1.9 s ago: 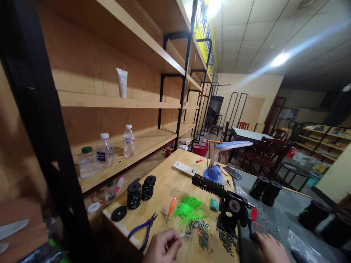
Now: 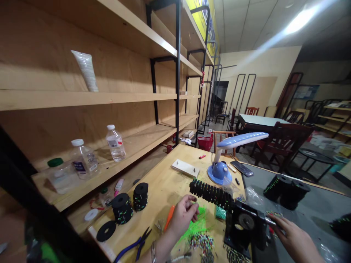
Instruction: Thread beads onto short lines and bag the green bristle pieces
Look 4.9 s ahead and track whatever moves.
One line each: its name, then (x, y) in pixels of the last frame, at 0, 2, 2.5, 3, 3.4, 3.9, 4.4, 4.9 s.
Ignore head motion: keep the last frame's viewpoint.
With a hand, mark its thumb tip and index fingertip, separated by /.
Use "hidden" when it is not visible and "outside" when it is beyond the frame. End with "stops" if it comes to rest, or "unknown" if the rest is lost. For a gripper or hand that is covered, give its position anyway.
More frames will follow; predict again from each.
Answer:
black winder crank handle: (271, 222) (271, 258) (272, 258) (269, 254) stops
right hand: (272, 224)/(267, 218) outside/(269, 258) outside/(273, 255) outside (206, 250)/(205, 254) (205, 251)/(203, 252) (202, 254)/(201, 256) (205, 237)/(204, 245)

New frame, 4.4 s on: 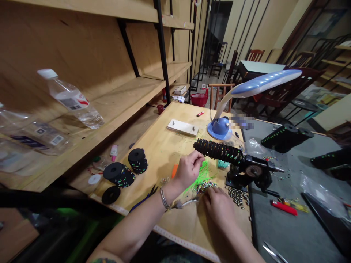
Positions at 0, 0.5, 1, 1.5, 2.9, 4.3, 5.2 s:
left hand: (202, 157)/(203, 163) (202, 158)/(203, 164) (202, 158)/(204, 164) (203, 158)/(204, 164) (202, 157)/(202, 165) (197, 161)/(200, 167) (189, 149)/(191, 148)
right hand: (208, 194)/(206, 195) (211, 185)/(210, 190) (209, 159)/(209, 159) (208, 156)/(209, 157) (208, 154)/(208, 153) (206, 154)/(213, 147) (210, 165)/(210, 154)

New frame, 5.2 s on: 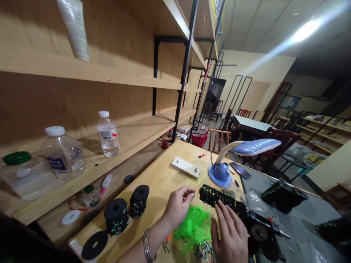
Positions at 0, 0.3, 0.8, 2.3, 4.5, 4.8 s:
left hand: (193, 194)/(195, 194) (199, 191)/(201, 185) (208, 192)/(206, 192) (201, 200)/(193, 203) outside outside
right hand: (215, 218)/(215, 204) (214, 224)/(215, 208) (215, 225)/(213, 211) (199, 212)/(198, 208) outside outside

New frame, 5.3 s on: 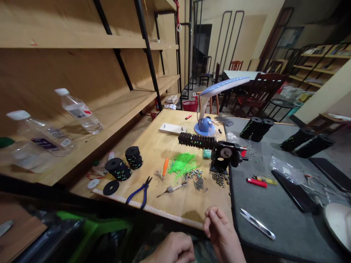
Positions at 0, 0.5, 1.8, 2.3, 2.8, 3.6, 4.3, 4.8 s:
small bundle of thin wires with beads: (159, 175) (159, 175) (159, 175) (159, 175) (165, 190) (184, 220) (184, 217) (182, 215)
left hand: (197, 255)/outside (188, 220)/(189, 213) (159, 172)/(154, 169) (157, 177)/(155, 170) (164, 185)/(162, 186) (189, 212)/(183, 218) (186, 207)/(182, 214) (185, 206)/(181, 211)
right hand: (211, 209)/(207, 216) (203, 213)/(199, 219) unknown

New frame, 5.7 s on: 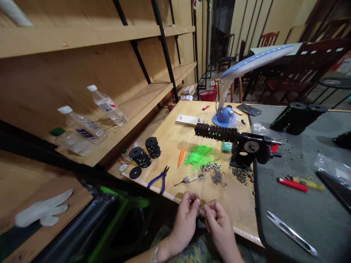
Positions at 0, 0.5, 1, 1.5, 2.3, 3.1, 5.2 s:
small bundle of thin wires with beads: (199, 205) (199, 205) (198, 203) (201, 205) (203, 211) (195, 196) (175, 171)
left hand: (200, 199)/(198, 203) (201, 202)/(200, 207) (204, 203)/(200, 207) (211, 216)/(204, 205) (206, 212)/(206, 214) (195, 196)/(197, 195) (175, 170)/(174, 162)
right hand: (205, 205)/(205, 212) (206, 204)/(205, 207) (210, 201)/(209, 206) (212, 205)/(211, 208) (211, 206)/(210, 211) (203, 217)/(208, 226) unknown

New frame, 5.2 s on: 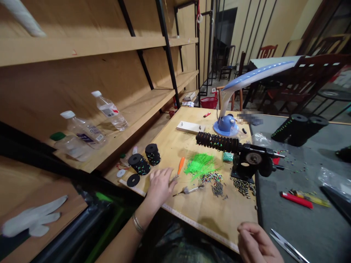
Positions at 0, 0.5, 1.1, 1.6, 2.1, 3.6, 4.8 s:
left hand: (174, 179)/(174, 170) (207, 196)/(211, 190) (228, 196)/(229, 191) (222, 190)/(225, 194) (226, 178)/(226, 181) (210, 225)/(205, 226) (212, 229)/(205, 234)

